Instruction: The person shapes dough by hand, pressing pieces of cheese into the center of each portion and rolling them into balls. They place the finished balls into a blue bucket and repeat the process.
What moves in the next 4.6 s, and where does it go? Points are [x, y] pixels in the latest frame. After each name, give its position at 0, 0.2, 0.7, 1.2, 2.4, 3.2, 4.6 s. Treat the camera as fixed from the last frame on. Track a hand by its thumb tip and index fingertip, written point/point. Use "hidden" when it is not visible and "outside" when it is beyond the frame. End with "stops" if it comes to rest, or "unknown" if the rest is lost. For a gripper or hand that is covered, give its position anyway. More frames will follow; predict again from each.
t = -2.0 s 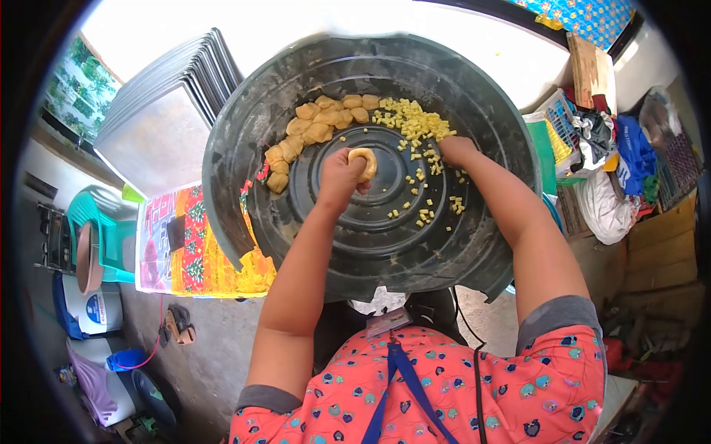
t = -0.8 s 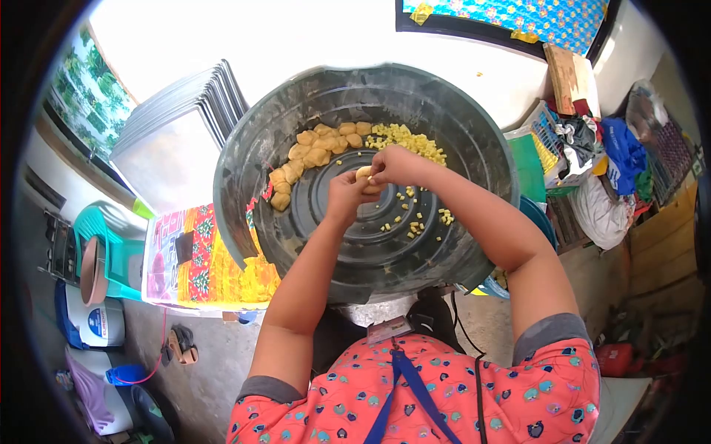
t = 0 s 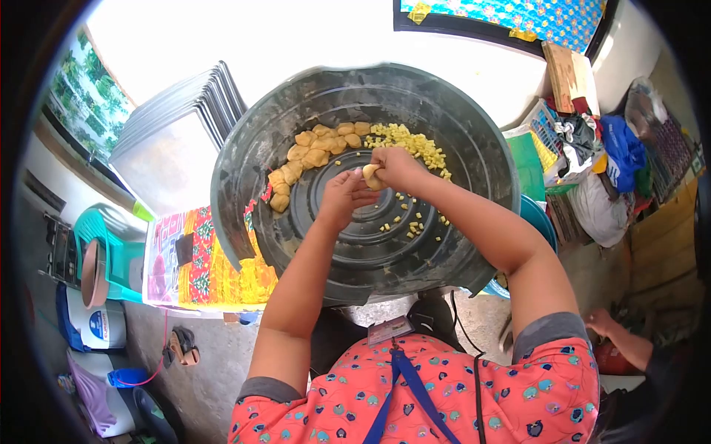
left hand: [359, 171]/[369, 173] [358, 169]/[369, 171] [362, 171]/[362, 161] [357, 171]/[366, 170] [372, 178]/[368, 163] [321, 168]/[315, 149] [334, 167]/[339, 164]
right hand: [379, 172]/[377, 167] [371, 169]/[371, 163] [367, 166]/[365, 163] [370, 161]/[363, 159] [537, 167]/[540, 155] [426, 151]/[429, 144] [404, 156]/[403, 154]

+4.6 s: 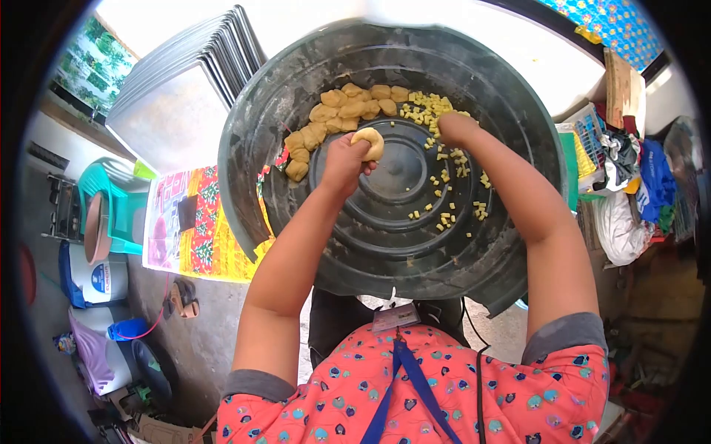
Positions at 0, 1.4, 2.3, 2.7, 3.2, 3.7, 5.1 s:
pale yellow dough portion: [369, 143] [398, 154] [401, 156] [396, 158] [403, 145] [404, 142] [392, 148]
left hand: [369, 143]/[374, 139] [396, 160]/[409, 147] [386, 144]/[409, 147] [393, 151]/[403, 142] [394, 154]/[400, 144] [398, 155]/[401, 148] [384, 152]/[398, 142]
right hand: [448, 138]/[446, 134] [405, 160]/[407, 150] [410, 159]/[402, 144] [403, 158]/[395, 143] [410, 138]/[409, 131] [412, 145]/[404, 135] [402, 148]/[402, 131]

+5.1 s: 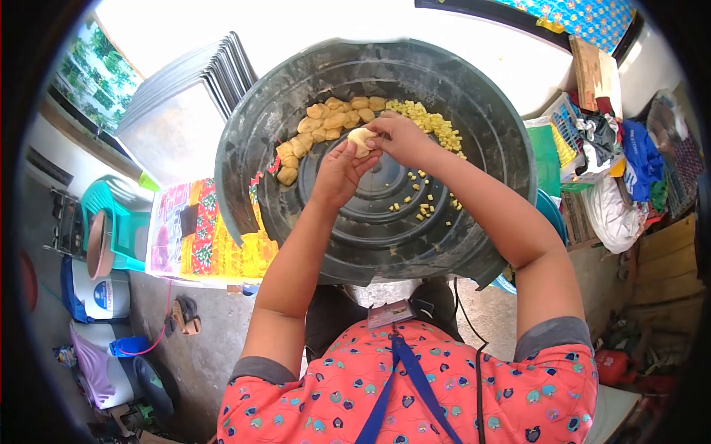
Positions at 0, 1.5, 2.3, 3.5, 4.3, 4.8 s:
pale yellow dough portion: [361, 141] [565, 207] hidden [564, 190] [544, 194] hidden
left hand: [353, 143]/[366, 136] [372, 148]/[379, 137] [349, 145]/[352, 142] [356, 147]/[362, 146] [351, 143]/[358, 142] [277, 119]/[280, 119]
right hand: [370, 140]/[370, 127] [569, 207]/[568, 194] [535, 131]/[538, 133] [576, 193]/[562, 181] [541, 197]/[542, 182] [547, 190]/[554, 171]

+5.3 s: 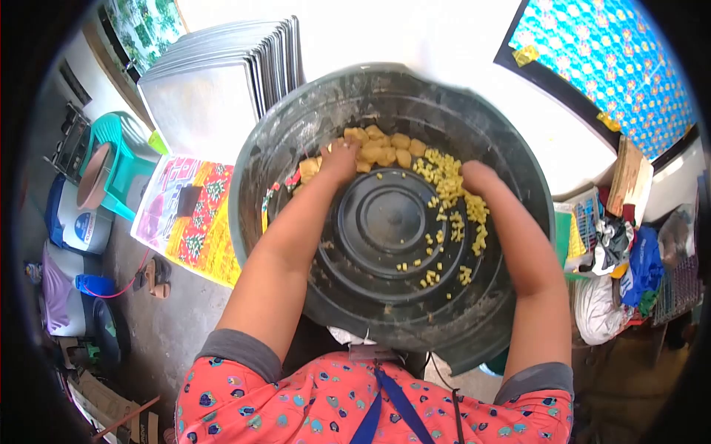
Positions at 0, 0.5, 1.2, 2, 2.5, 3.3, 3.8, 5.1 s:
pale yellow dough portion: hidden hidden [357, 147] [390, 197] [391, 200] [398, 199] [397, 197] [393, 196]
left hand: [354, 164]/[357, 142] [374, 168]/[371, 153] [349, 141]/[363, 143] [392, 195]/[395, 187] [392, 199]/[394, 190] [400, 197]/[408, 187] [397, 194]/[399, 189] [393, 197]/[395, 181]
right hand: [469, 181]/[465, 177] [460, 181]/[459, 179] [460, 188]/[460, 185] [399, 198]/[402, 197] [397, 202]/[398, 198] [398, 201]/[398, 183] [400, 196]/[398, 182] [404, 178]/[399, 187]

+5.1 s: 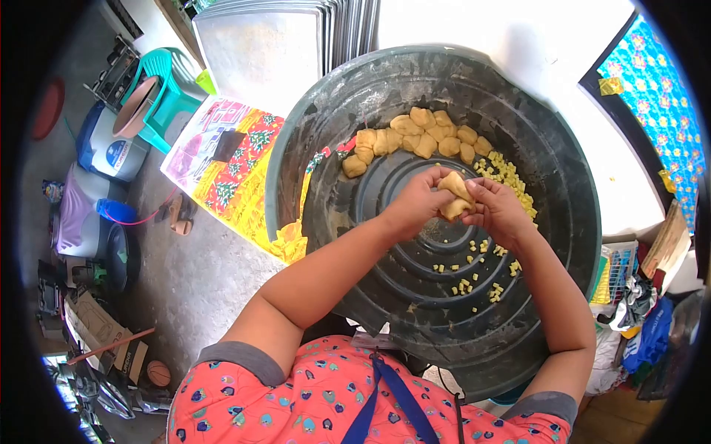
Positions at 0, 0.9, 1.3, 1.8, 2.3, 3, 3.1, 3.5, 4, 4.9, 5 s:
pale yellow dough portion: [455, 195] [465, 183] [469, 194] [475, 207] [468, 202] [470, 200] [470, 200] [476, 261] [574, 347] [484, 228] [480, 230]
left hand: [455, 196]/[461, 180] [463, 198]/[465, 177] [467, 200]/[474, 174] [467, 199]/[472, 187] [462, 190]/[471, 183] [468, 200]/[473, 188] [468, 201]/[472, 186] [458, 217]/[493, 243] [459, 287]/[475, 241] [467, 230]/[473, 210] [470, 238]/[474, 216]
right hand: [473, 180]/[463, 187] [465, 194]/[465, 197] [474, 192]/[468, 183] [481, 195]/[472, 185] [474, 205]/[469, 187] [486, 206]/[481, 188] [491, 207]/[486, 188] [475, 270]/[477, 242] [572, 371]/[586, 325] [489, 239]/[487, 200] [486, 238]/[483, 203]

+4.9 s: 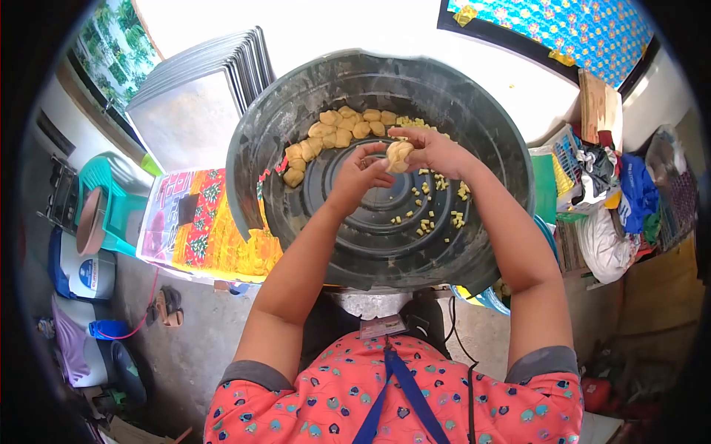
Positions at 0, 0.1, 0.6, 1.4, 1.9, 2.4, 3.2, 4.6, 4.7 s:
pale yellow dough portion: [399, 155] [397, 157] [388, 152] [391, 161] [395, 165] [376, 156] [396, 169] [388, 173] [390, 176]
left hand: [385, 160]/[385, 149] [390, 165]/[389, 153] [379, 157]/[381, 147] [383, 161]/[384, 150] [379, 159]/[392, 160] [375, 156]/[379, 140] [377, 164]/[388, 162] [381, 168]/[389, 165] [383, 169]/[391, 167]
right hand: [405, 159]/[391, 136] [403, 160]/[390, 140] [390, 161]/[383, 152] [394, 167]/[382, 155] [397, 167]/[384, 156] [398, 157]/[391, 146] [395, 169]/[393, 162] [400, 179]/[398, 172] [398, 175]/[396, 172]

